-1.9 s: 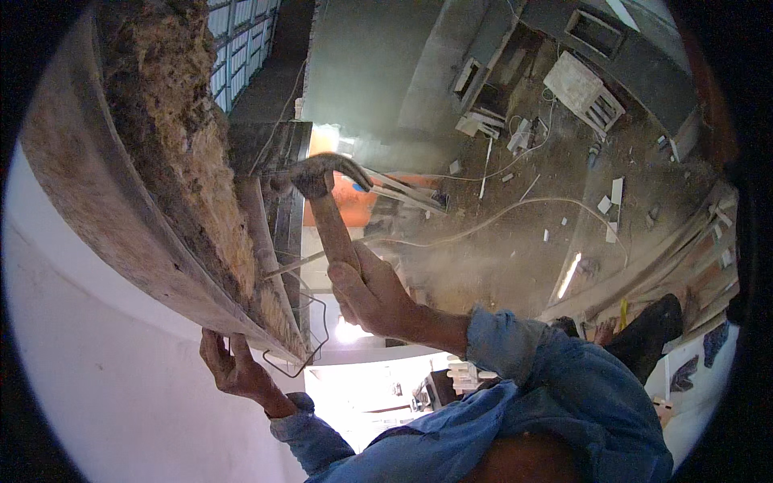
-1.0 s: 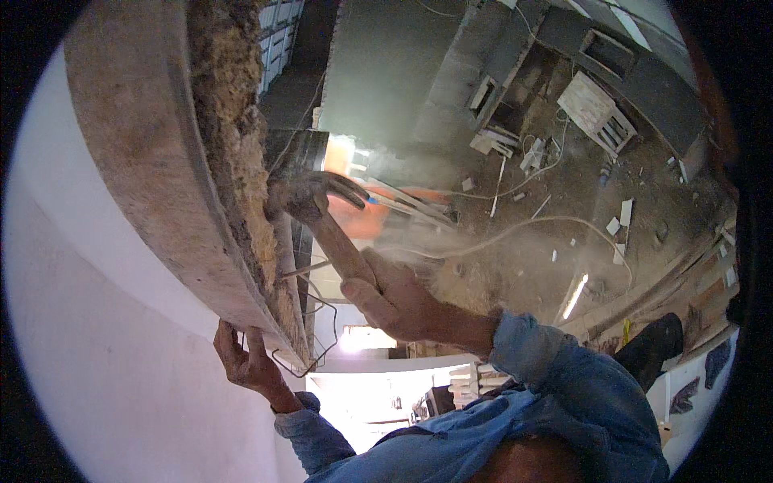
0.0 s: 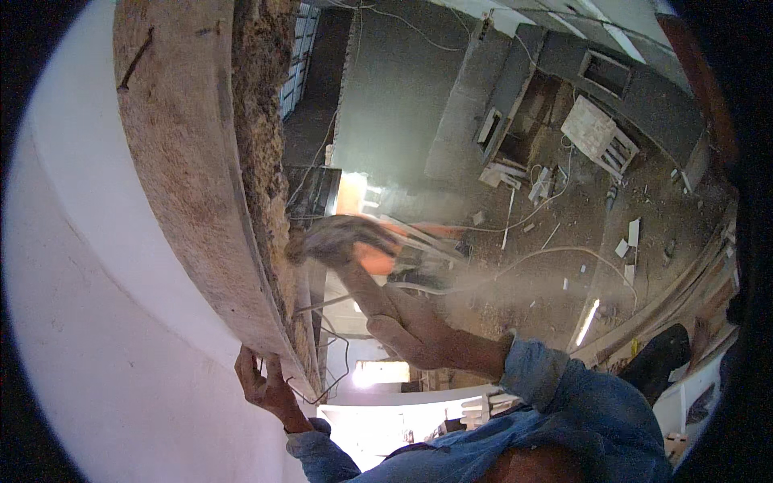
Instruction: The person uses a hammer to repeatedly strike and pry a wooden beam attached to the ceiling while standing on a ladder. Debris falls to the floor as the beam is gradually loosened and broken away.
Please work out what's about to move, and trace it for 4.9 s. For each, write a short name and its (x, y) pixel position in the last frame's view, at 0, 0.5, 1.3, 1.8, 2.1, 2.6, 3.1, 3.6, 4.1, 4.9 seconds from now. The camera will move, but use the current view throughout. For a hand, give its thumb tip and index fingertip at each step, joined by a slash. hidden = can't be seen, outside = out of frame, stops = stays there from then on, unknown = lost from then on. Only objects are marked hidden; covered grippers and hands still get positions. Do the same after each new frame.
claw hammer with wooden handle: (360, 284) (353, 272) (403, 217) (404, 207) (409, 197) (399, 183) (372, 199) (436, 183) (432, 192) (429, 215)
right hand: (365, 324)/(364, 311) (367, 320)/(368, 308) (390, 288)/(374, 284) (402, 271)/(385, 274) (398, 266)/(379, 263) (398, 232)/(386, 239) (381, 246)/(383, 246) (408, 249)/(392, 256) (418, 264)/(399, 271) (426, 258)/(422, 265)

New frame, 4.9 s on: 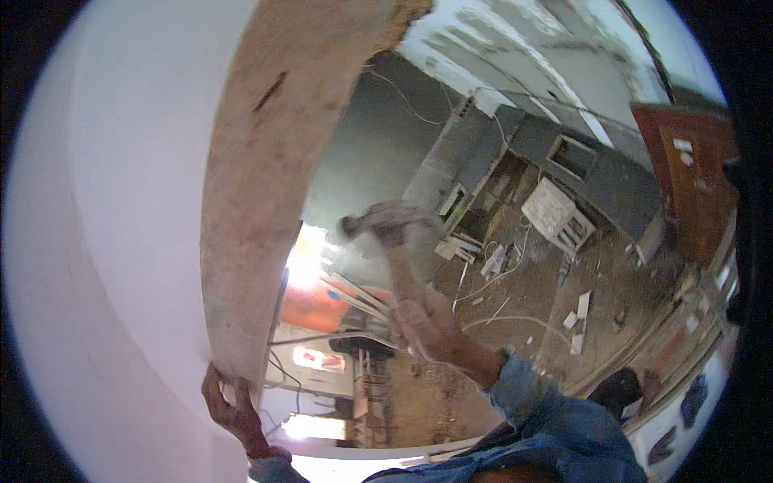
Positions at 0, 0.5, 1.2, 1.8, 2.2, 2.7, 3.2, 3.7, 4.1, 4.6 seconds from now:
claw hammer with wooden handle: (402, 270) (464, 270) (466, 284) (367, 308) (395, 298) (352, 319) (335, 314) (371, 297) (341, 307) (340, 322)
left hand: (239, 382)/(214, 368) (273, 342)/(208, 343) (269, 329)/(206, 335) (276, 327)/(208, 336) (280, 327)/(210, 335) (278, 328)/(208, 337) (278, 332)/(209, 339) (278, 337)/(208, 342) (269, 344)/(207, 348) (270, 346)/(206, 350)
right hand: (396, 305)/(389, 312) (463, 291)/(457, 294) (468, 309)/(465, 304) (380, 345)/(366, 334) (383, 321)/(365, 334) (352, 345)/(353, 352) (355, 340)/(354, 356) (356, 345)/(346, 354) (348, 338)/(345, 352) (351, 347)/(341, 356)

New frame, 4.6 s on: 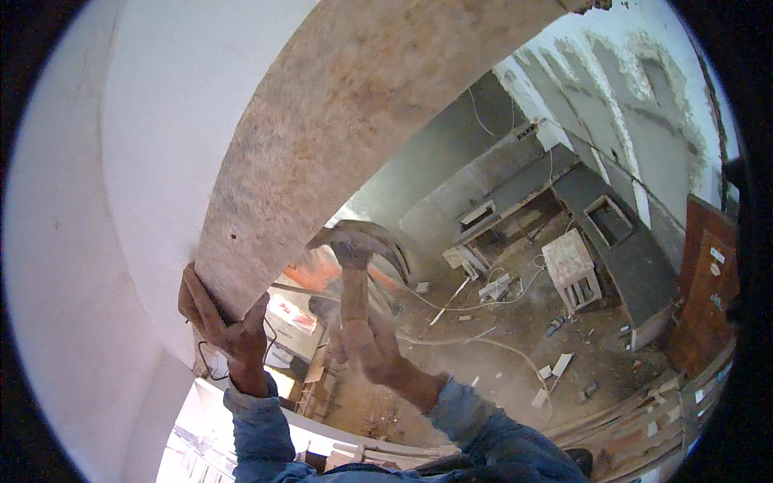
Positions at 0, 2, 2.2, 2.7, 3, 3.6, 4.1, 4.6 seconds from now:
claw hammer with wooden handle: (354, 290) (437, 327) (472, 324) (506, 311) (510, 293) (525, 296) (520, 297) (491, 308)
left hand: (263, 288)/(188, 268) (271, 286)/(191, 269) (272, 279)/(196, 263) (243, 270)/(190, 254) (236, 268)/(191, 267) (289, 308)/(272, 311) (209, 265)/(175, 263) (214, 291)/(186, 288)
right hand: (358, 323)/(339, 328) (431, 338)/(427, 347) (470, 337)/(469, 346) (508, 320)/(511, 331) (511, 302)/(514, 312) (526, 302)/(530, 316) (519, 306)/(524, 311) (488, 330)/(476, 322)

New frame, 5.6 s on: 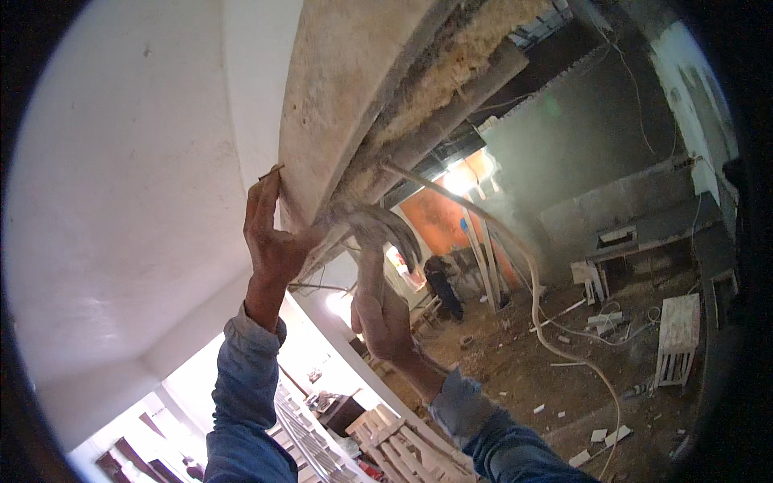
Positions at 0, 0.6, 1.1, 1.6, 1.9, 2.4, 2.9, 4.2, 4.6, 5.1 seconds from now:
claw hammer with wooden handle: (371, 266) (376, 267) (373, 271) (398, 274) (388, 278) (385, 280) (361, 284) (417, 312) (493, 369) (529, 391)
left hand: (326, 218)/(284, 168) (326, 217)/(282, 170) (330, 225)/(282, 176) (328, 227)/(282, 174) (315, 239)/(281, 178) (296, 216)/(278, 177) (296, 215)/(278, 176) (289, 210)/(268, 169) (302, 199)/(267, 169) (298, 195)/(272, 169)
right hand: (360, 291)/(356, 299) (365, 301)/(361, 271) (366, 299)/(366, 291) (376, 295)/(371, 274) (366, 295)/(366, 262) (368, 301)/(362, 289) (361, 300)/(359, 303) (414, 335)/(410, 324) (487, 390)/(484, 381) (523, 409)/(523, 410)

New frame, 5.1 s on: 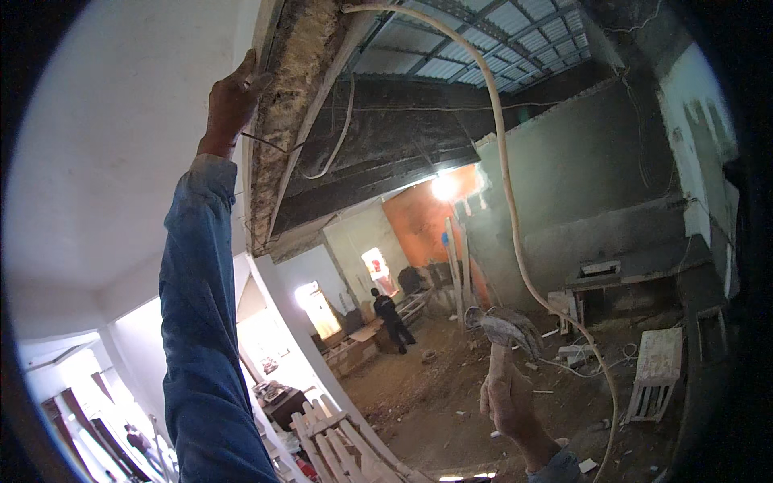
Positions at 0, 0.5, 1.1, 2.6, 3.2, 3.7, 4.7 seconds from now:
claw hammer with wooden handle: (499, 360) (528, 346) (521, 338) hidden hidden hidden hidden
left hand: (269, 77)/(255, 53) (278, 86)/(258, 58) (450, 209)/(437, 174) outside (593, 440)/(614, 410) outside outside
right hand: (490, 384)/(489, 389) (524, 363)/(519, 374) (510, 369)/(506, 346) unknown

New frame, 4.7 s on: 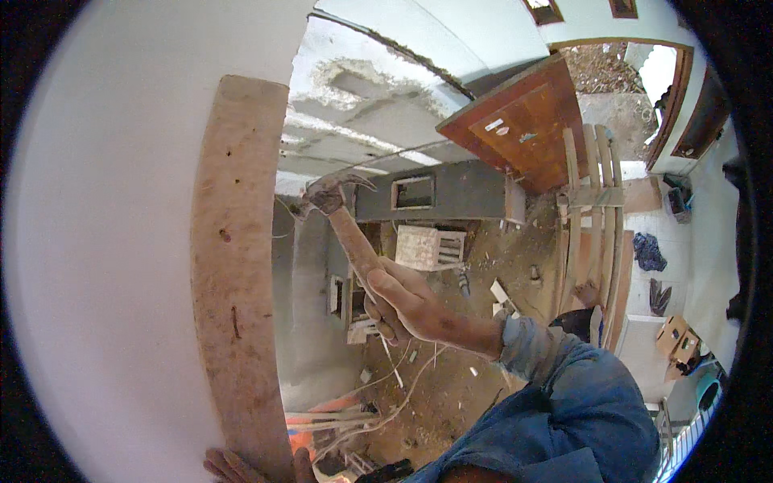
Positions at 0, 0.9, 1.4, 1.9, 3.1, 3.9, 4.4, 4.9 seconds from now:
claw hammer with wooden handle: (354, 242) (331, 227) (384, 204) (326, 262) (322, 250) (353, 223) (314, 263) (314, 263)
left hand: (303, 448)/(224, 449) (263, 418)/(199, 419) (271, 422)/(198, 415) (266, 428)/(191, 416) (265, 434)/(189, 423) (270, 437)/(187, 429) (277, 432)/(196, 426) (276, 431)/(199, 425)
right hand: (374, 274)/(365, 291) (369, 237)/(353, 260) (386, 242)/(364, 267) (346, 296)/(345, 327) (354, 278)/(339, 311) (369, 237)/(349, 272) (332, 269)/(331, 310) (334, 271)/(336, 316)

